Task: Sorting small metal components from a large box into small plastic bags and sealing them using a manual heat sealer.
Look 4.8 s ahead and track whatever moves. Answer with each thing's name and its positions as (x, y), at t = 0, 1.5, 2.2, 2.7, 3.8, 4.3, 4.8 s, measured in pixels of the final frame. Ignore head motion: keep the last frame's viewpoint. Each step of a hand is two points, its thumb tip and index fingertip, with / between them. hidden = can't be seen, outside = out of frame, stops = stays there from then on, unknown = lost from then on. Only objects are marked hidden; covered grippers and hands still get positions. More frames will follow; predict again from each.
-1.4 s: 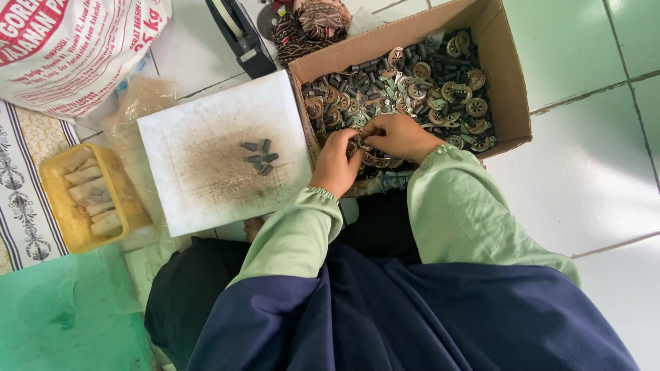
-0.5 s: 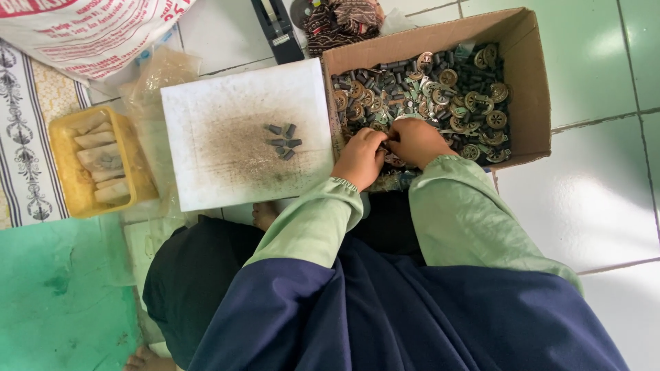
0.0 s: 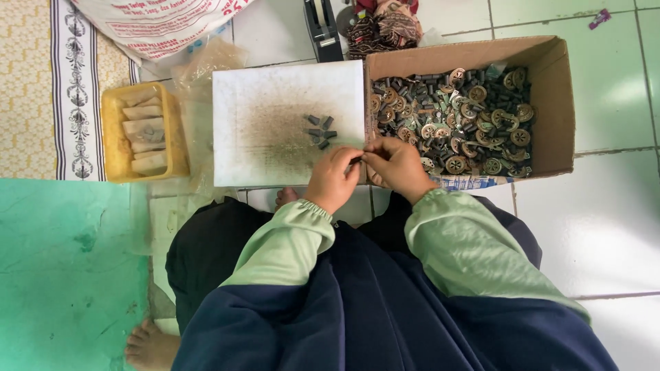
small dark metal cylinder: (356, 159) hidden hidden hidden (330, 138) stops
left hand: (357, 161)/(362, 151) (396, 161)/(397, 160) (402, 155)/(402, 151) (396, 160)/(401, 156) (320, 154)/(320, 142) (387, 156)/(389, 147) (408, 164)/(404, 155)
right hand: (366, 158)/(367, 151) (420, 153)/(430, 153) (417, 141)/(415, 144) (421, 144)/(417, 140) (336, 142)/(341, 133) (391, 151)/(386, 142) (467, 129)/(463, 123)

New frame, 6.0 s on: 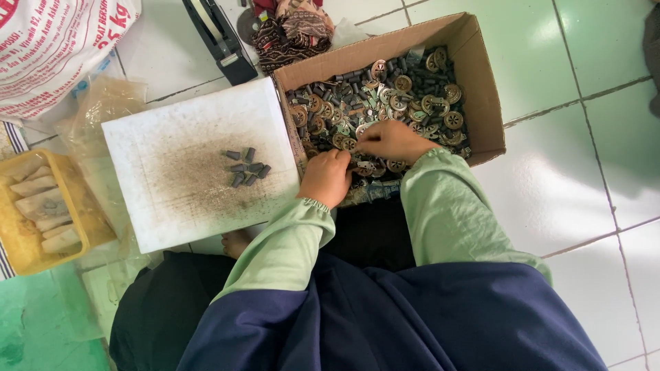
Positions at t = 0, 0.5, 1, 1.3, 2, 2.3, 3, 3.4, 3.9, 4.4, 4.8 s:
left hand: (347, 168)/(345, 163) (353, 171)/(347, 153) (353, 170)/(348, 157) (353, 170)/(350, 154) (358, 175)/(353, 158) (358, 175)/(355, 157) (353, 167)/(353, 161) (358, 169)/(353, 159) (335, 198)/(333, 189) (234, 212)/(226, 198) (247, 218)/(242, 204)
right hand: (362, 148)/(361, 147) (373, 124)/(379, 98) (400, 109)/(395, 99) (373, 145)/(373, 127) (376, 114)/(373, 107) (383, 128)/(382, 121) (364, 164)/(359, 157) (370, 114)/(371, 103) (338, 141)/(340, 128) (245, 195)/(243, 186) (272, 216)/(266, 206)

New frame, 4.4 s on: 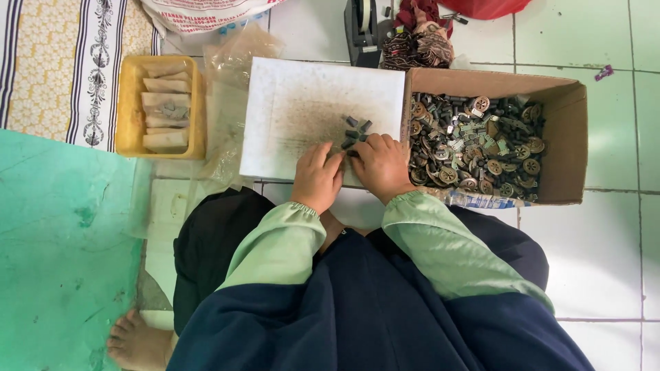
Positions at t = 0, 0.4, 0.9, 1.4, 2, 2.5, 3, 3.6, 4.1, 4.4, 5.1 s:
small dark metal cylinder: hidden hidden hidden hidden hidden hidden (443, 156) (450, 154) (370, 156) (371, 157) hidden
left hand: (341, 169)/(343, 154) (357, 176)/(359, 162) (443, 176)/(445, 167) (429, 170)/(434, 161) (447, 152)/(446, 143) (447, 157)/(449, 148) (446, 158)/(449, 148) (441, 165)/(443, 154) (369, 169)/(368, 164) (364, 166)/(362, 162) (366, 164)/(364, 165)
right hand: (354, 159)/(357, 151) (377, 182)/(375, 172) (483, 143)/(481, 132) (456, 139)/(458, 134) (459, 147)/(451, 147) (457, 164)/(449, 162) (449, 163)/(447, 162) (462, 156)/(455, 153) (378, 163)/(376, 159) (382, 160)/(377, 155) (404, 164)/(400, 158)

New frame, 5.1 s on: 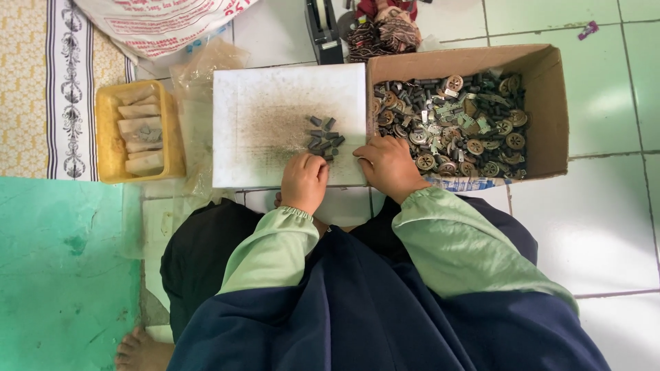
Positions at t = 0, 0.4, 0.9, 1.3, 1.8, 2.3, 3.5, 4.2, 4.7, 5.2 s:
small dark metal cylinder: hidden hidden hidden hidden (421, 134) hidden (338, 152) (343, 150) stops
left hand: (325, 165)/(322, 166) (332, 158)/(327, 158) (438, 144)/(437, 138) (425, 148)/(426, 140) (417, 146)/(416, 140) (418, 149)/(415, 142) (329, 182)/(326, 170) (376, 193)/(376, 185) (420, 172)/(415, 162) (417, 174)/(410, 163)
right hand: (363, 159)/(358, 154) (468, 116)/(464, 106) (471, 115)/(469, 107) (457, 116)/(457, 111) (430, 134)/(425, 134) (436, 119)/(442, 113) (341, 158)/(338, 145) (389, 166)/(383, 155) (470, 135)/(464, 127) (432, 145)/(431, 143)

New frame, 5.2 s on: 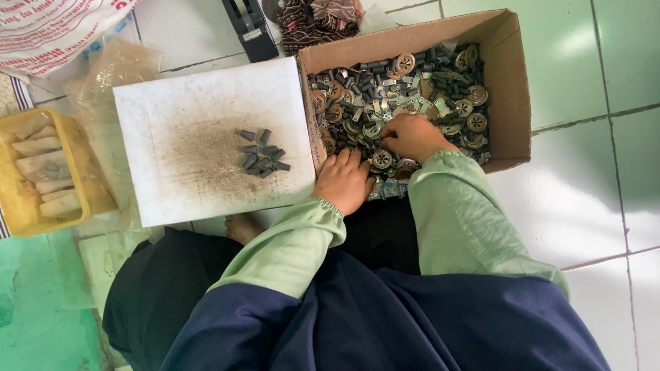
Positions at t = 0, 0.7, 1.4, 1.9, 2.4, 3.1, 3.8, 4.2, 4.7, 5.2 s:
small dark metal cylinder: hidden hidden hidden hidden hidden (404, 118) (309, 144) (284, 133) (282, 133) (287, 122)
left hand: (371, 177)/(365, 164) (361, 168)/(366, 146) (359, 167)/(363, 159) (356, 170)/(366, 159) (357, 170)/(366, 161) (363, 164)/(369, 153) (249, 205)/(243, 193) (243, 181)/(238, 170) (258, 176)/(248, 154) (271, 182)/(265, 156)
right hand: (386, 141)/(385, 137) (379, 151)/(380, 149) (428, 117)/(422, 112) (426, 138)/(424, 123) (427, 131)/(426, 127) (413, 129)/(409, 122) (319, 151)/(315, 142) (293, 137)/(288, 128) (290, 136)/(284, 126) (293, 164)/(291, 154)

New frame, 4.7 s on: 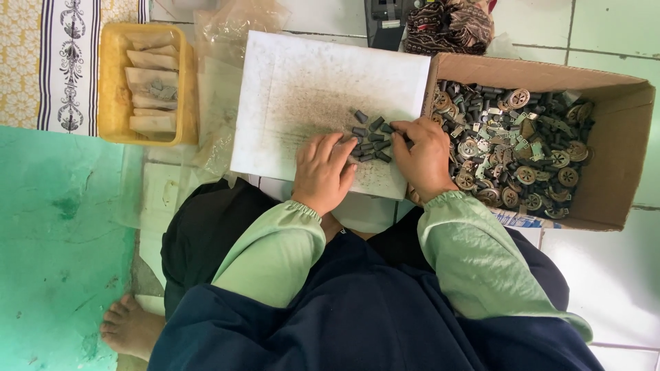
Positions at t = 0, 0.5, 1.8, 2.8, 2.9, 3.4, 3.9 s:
clear plastic bag: hidden hidden hidden (338, 227) (354, 229) (400, 221) (398, 260)
left hand: (355, 162)/(356, 139) (367, 172)/(371, 145) (213, 199)/(212, 208) (305, 234)/(305, 228) (320, 241)/(320, 236) (360, 249)/(355, 244) (379, 243)/(394, 225)
right hand: (395, 134)/(394, 122) (392, 162)/(394, 151) (245, 190)/(234, 183) (377, 208)/(376, 189) (387, 223)/(391, 205) (456, 193)/(457, 190) (426, 220)/(427, 223)

